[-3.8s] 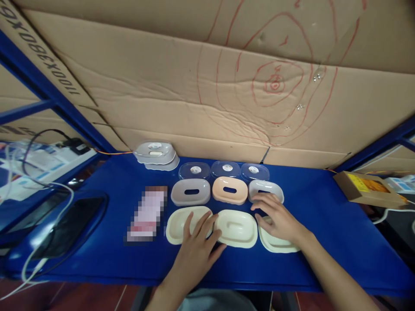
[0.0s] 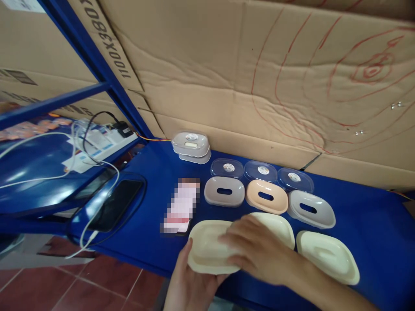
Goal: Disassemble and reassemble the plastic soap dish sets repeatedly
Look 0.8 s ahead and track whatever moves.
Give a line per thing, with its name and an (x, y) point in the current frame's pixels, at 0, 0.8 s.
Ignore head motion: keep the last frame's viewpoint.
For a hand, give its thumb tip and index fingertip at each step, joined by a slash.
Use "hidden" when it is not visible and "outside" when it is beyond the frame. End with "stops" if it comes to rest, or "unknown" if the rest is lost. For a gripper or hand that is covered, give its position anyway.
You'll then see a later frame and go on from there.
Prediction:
cream soap dish base: (215, 246) (218, 227)
taupe-gray slotted soap dish insert: (224, 191) (218, 223)
left hand: (198, 241)/(216, 230) (191, 218)/(219, 213)
right hand: (222, 254)/(221, 242) (233, 245)/(223, 242)

